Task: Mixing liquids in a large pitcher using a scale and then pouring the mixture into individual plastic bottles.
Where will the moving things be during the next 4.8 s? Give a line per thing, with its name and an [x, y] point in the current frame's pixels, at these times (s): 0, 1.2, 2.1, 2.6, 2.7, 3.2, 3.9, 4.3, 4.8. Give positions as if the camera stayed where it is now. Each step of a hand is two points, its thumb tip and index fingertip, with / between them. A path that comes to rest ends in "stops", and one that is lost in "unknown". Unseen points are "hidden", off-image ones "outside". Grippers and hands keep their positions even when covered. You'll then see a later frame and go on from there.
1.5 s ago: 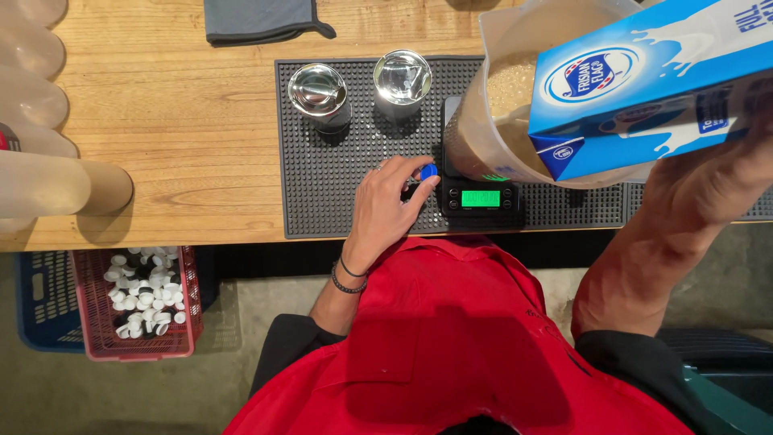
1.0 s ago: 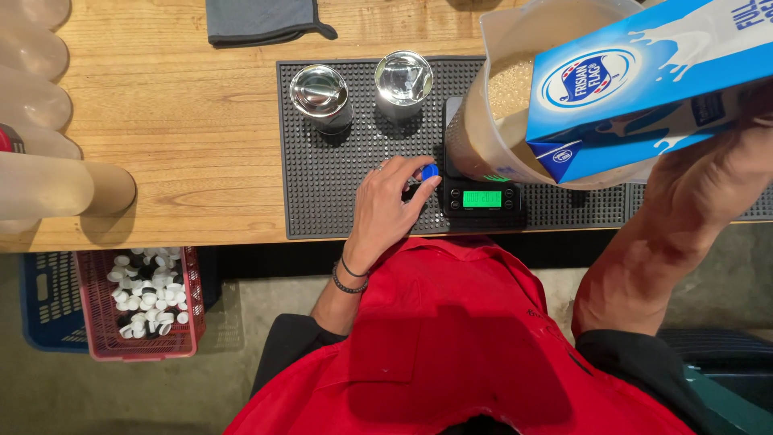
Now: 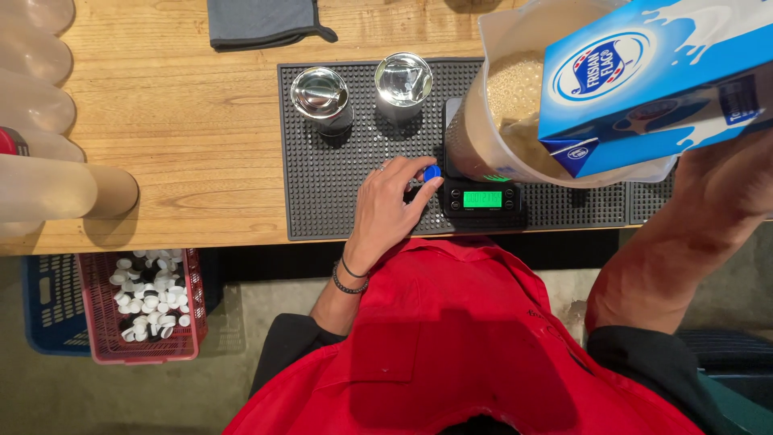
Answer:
blue Frisian Flag milk carton: [664, 85] [676, 65] [698, 80] [720, 76] [722, 72] outside outside [654, 416] outside
small blue screw cap: [431, 174] [423, 180] [337, 92] [415, 155] [425, 162] [531, 155] outside [637, 364] hidden
left hand: [438, 180]/[435, 164] [429, 188]/[426, 169] [333, 97]/[350, 82] [419, 163]/[421, 153] [427, 170]/[429, 155] [535, 168]/[536, 140] outside [669, 391]/[725, 423] [605, 423]/[615, 418]
right hand: outside/[756, 31] outside outside outside outside outside outside outside/[627, 401] outside/[511, 427]

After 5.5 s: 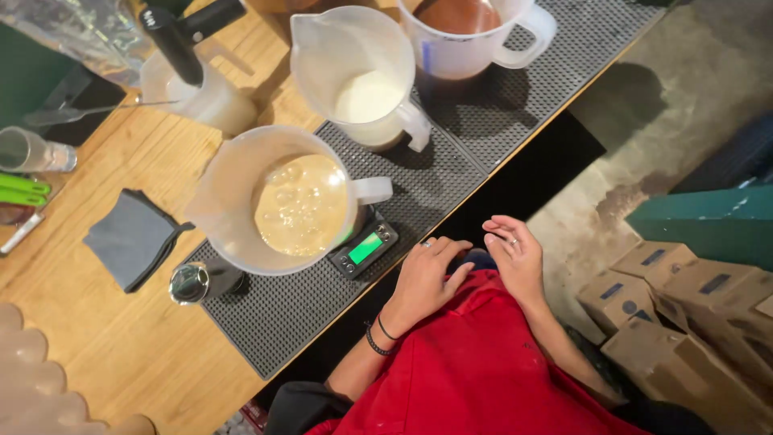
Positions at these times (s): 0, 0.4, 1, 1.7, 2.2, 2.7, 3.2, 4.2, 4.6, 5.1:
blue Frisian Flag milk carton: hidden hidden outside outside [462, 229] [356, 385] [313, 361] [313, 341] [362, 221] [397, 134]
small blue screw cap: hidden hidden outside [502, 26] [460, 243] [382, 347] [355, 331] [306, 302] [300, 293] [276, 287]
left hand: [472, 264]/[473, 244] [472, 220]/[471, 205] [525, 121]/[519, 116] [520, 120]/[512, 111] [465, 257]/[440, 237] [400, 369]/[372, 348] [336, 294]/[326, 319] [317, 303]/[305, 288] [307, 297]/[299, 285] [280, 292]/[277, 277]
right hand: [487, 235]/[494, 215] [544, 134]/[546, 124] outside outside [544, 241]/[476, 208] [464, 343]/[402, 309] [395, 342]/[365, 303] [440, 321]/[423, 245] unknown

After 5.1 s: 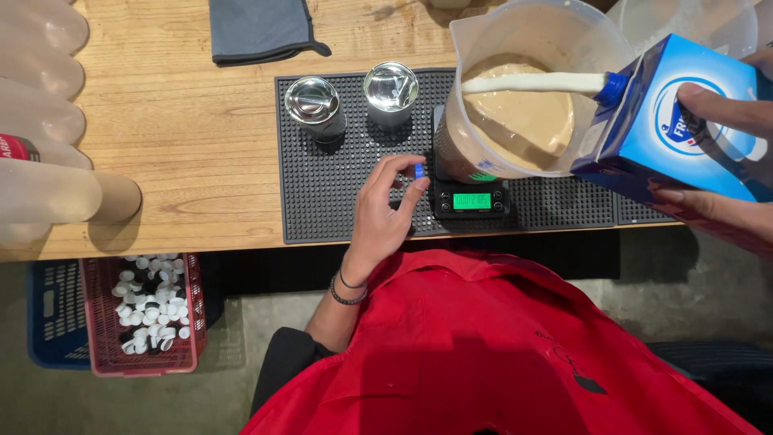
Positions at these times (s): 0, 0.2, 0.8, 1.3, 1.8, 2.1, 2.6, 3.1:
blue Frisian Flag milk carton: [682, 127] [677, 113] [676, 110] [668, 119] [673, 120] [669, 121] [663, 121] [659, 128]
small blue screw cap: [419, 172] [389, 134] [415, 156] [438, 178] [430, 173] [421, 171] stops
left hand: [423, 179]/[424, 163] [391, 140]/[396, 131] [414, 161]/[427, 155] [438, 183]/[446, 174] [430, 180]/[439, 170] [422, 175]/[433, 166] stops
right hand: [681, 133]/[686, 121] [664, 79]/[662, 80] [695, 136]/[655, 74] [653, 112]/[650, 66] [703, 134]/[647, 80] [653, 118]/[654, 80] [636, 108]/[636, 99] [665, 145]/[636, 78]

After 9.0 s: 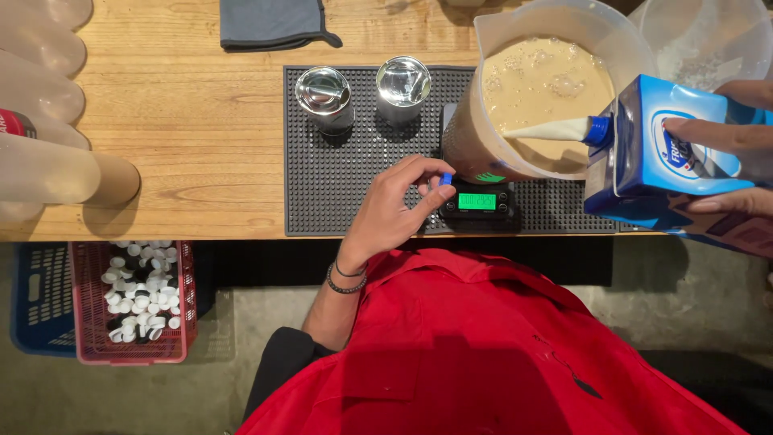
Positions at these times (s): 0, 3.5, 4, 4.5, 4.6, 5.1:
blue Frisian Flag milk carton: hidden hidden hidden [634, 266] [582, 277] [555, 312]
small blue screw cap: [446, 180] [443, 181] [441, 181] [504, 220] [535, 231] [596, 261]
left hand: [450, 189]/[453, 172] [447, 190]/[450, 174] [447, 192]/[451, 172] [513, 236]/[510, 202] [537, 241]/[546, 210] [627, 288]/[575, 262]

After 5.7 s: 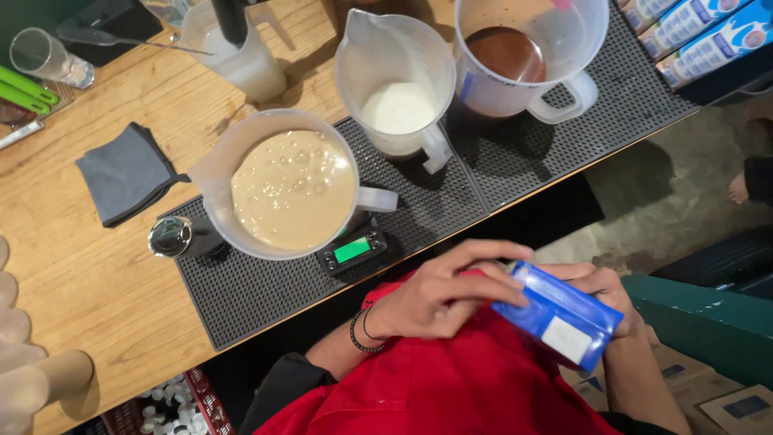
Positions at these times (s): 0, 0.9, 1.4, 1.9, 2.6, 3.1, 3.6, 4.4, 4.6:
blue Frisian Flag milk carton: [559, 314] [656, 98] [625, 112] [625, 112] hidden hidden hidden hidden hidden
small blue screw cap: [512, 280] [719, 42] hidden hidden hidden hidden hidden hidden hidden
large clear pitcher of milky coffee: [285, 184] [285, 184] [285, 184] [286, 183] [247, 194] [145, 290] [58, 346] [45, 320] [91, 306]
left hand: [471, 284]/[519, 301] [521, 189]/[520, 189] [443, 246]/[443, 240] [252, 263]/[200, 218] [282, 244]/[244, 149] [186, 351]/[106, 258] [60, 409]/outside [63, 383]/outside [92, 371]/[24, 330]
right hand: [581, 316]/[552, 308] [640, 100]/[734, 79] [448, 236]/[444, 214] [365, 241]/[385, 192] [347, 182]/[314, 142] [313, 297]/[278, 260] [142, 300]/[123, 285] [70, 324]/[77, 297] [155, 323]/[165, 301]

